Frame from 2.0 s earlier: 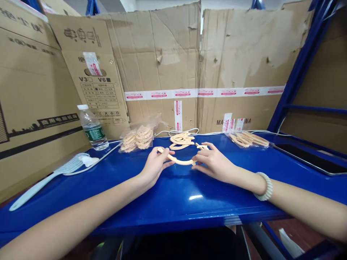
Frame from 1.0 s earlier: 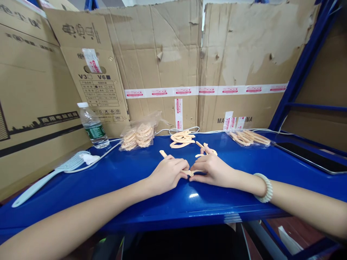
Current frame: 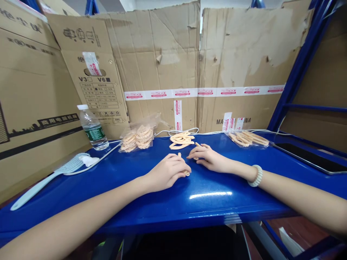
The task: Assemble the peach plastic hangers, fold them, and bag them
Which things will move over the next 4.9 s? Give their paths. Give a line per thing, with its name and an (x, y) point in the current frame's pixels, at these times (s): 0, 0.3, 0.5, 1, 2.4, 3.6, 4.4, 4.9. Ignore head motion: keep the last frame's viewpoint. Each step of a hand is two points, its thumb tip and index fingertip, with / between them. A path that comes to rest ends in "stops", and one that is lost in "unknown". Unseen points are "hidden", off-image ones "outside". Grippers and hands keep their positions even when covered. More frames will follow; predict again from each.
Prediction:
peach plastic hanger arm: (182, 164) (181, 160) (178, 157) (174, 154) stops
peach folding hanger: (179, 146) (179, 146) (179, 146) (179, 146) (181, 142) (182, 161) (177, 181) (177, 182)
left hand: (187, 174)/(190, 176) (186, 174)/(189, 175) (184, 169)/(184, 171) (178, 163)/(182, 164) (185, 147)/(188, 137) (173, 141)/(172, 144) (193, 168)/(192, 177) (192, 167)/(190, 180)
right hand: (197, 160)/(187, 160) (195, 160)/(193, 159) (195, 161)/(193, 163) (199, 147)/(195, 147) (215, 143)/(217, 143) (206, 138)/(209, 141) (196, 164)/(194, 169) (204, 161)/(199, 168)

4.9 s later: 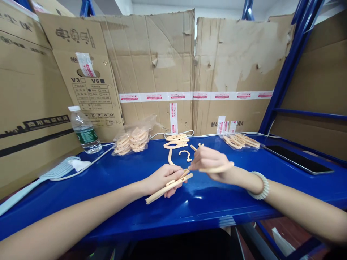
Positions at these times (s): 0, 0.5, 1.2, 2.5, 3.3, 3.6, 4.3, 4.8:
peach folding hanger: (170, 186) (173, 176) (176, 170) (173, 167) (174, 168) (174, 169) (175, 165) (175, 165)
left hand: (186, 170)/(185, 183) (178, 159)/(180, 156) (176, 152)/(181, 154) (177, 159)/(178, 166) (178, 160)/(179, 166) (179, 160)/(179, 166) (179, 159)/(180, 159) (179, 159)/(179, 158)
right hand: (198, 164)/(193, 171) (208, 152)/(203, 145) (184, 184)/(183, 183) (198, 160)/(194, 164) (207, 157)/(205, 155) (210, 155)/(206, 151) (195, 159)/(191, 154) (190, 167)/(184, 163)

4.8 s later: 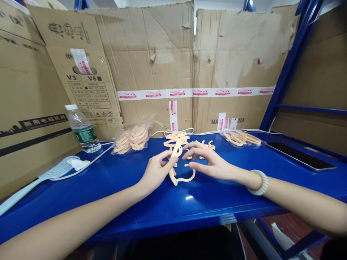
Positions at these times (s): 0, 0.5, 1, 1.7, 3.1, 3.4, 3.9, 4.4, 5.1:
peach folding hanger: (175, 163) (176, 165) (175, 174) (164, 175) (177, 165) (175, 169) (166, 156) (169, 157) (170, 156)
left hand: (180, 158)/(179, 157) (176, 160)/(179, 155) (178, 168)/(174, 171) (174, 155)/(176, 162) (180, 164)/(182, 153) (184, 174)/(181, 174) (173, 159)/(171, 161) (168, 163)/(173, 165) (178, 168)/(178, 167)
right hand: (190, 165)/(185, 161) (189, 157)/(190, 159) (185, 168)/(188, 178) (199, 147)/(197, 149) (190, 173)/(189, 172) (188, 177)/(189, 175) (190, 158)/(188, 156) (190, 156)/(186, 155) (201, 160)/(198, 155)

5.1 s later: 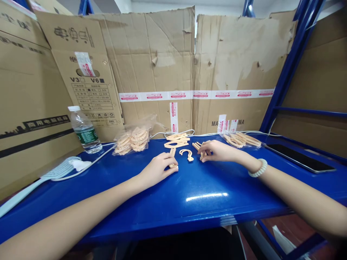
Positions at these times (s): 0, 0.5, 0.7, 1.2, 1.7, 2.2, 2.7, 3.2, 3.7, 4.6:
left hand: (179, 169)/(179, 168) (177, 165)/(177, 164) (177, 166)/(177, 164) (177, 166)/(178, 164) (178, 165)/(178, 164) (178, 166)/(178, 165) (177, 166)/(177, 164) (177, 165)/(178, 164) (177, 166)/(178, 164) (169, 148)/(173, 148)
right hand: (202, 162)/(199, 156) (194, 159)/(191, 155) (191, 161)/(189, 160) (189, 158)/(184, 155) (188, 159)/(186, 160) (187, 160)/(183, 159) (214, 149)/(206, 145) (214, 153)/(203, 144) (212, 154)/(205, 150) (209, 149)/(207, 148)

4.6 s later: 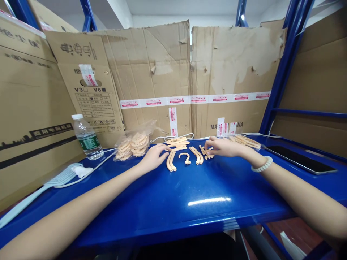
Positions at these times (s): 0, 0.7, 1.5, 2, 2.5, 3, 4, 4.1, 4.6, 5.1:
peach folding hanger: (176, 147) (173, 142) (182, 169) (178, 162) (177, 180) (172, 189) (171, 185) (173, 185) (175, 178) (174, 171)
left hand: (169, 152)/(173, 152) (169, 143)/(168, 144) (181, 166)/(182, 168) (164, 149)/(164, 150) (187, 174)/(179, 176) (184, 173)/(188, 179) (183, 163)/(185, 171) (183, 163)/(185, 167) (177, 159)/(181, 158) (170, 153)/(176, 152)
right hand: (208, 152)/(206, 151) (205, 146)/(206, 146) (188, 176)/(188, 171) (193, 153)/(197, 156) (191, 161)/(194, 157) (188, 170)/(186, 170) (207, 138)/(206, 142) (210, 144)/(211, 146) (215, 148)/(216, 150) (184, 185)/(181, 187)

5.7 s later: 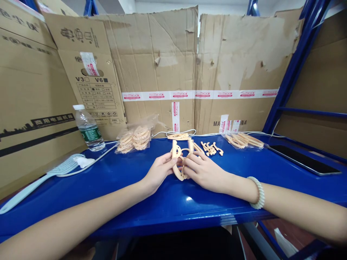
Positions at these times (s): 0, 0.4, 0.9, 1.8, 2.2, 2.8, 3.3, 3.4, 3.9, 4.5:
peach folding hanger: (178, 162) (174, 158) (171, 157) (175, 161) (176, 161) (180, 163) (177, 172) (176, 173) (174, 176) (165, 173)
peach plastic hanger arm: (191, 153) (205, 150) (203, 139) hidden hidden hidden (194, 149) stops
left hand: (181, 157)/(184, 154) (175, 155)/(178, 153) (168, 152)/(174, 153) (174, 155)/(178, 157) (181, 157)/(181, 155) (181, 160)/(183, 159) (182, 167)/(186, 161) (182, 168)/(185, 166) (185, 169)/(179, 174) (175, 150)/(174, 157)
right hand: (186, 172)/(184, 171) (190, 166)/(189, 169) (201, 148)/(197, 150) (194, 160)/(185, 153) (192, 170)/(189, 169) (196, 155)/(191, 153) (190, 162)/(189, 168) (189, 164)/(189, 171) (188, 171)/(194, 178) (213, 143)/(209, 145)

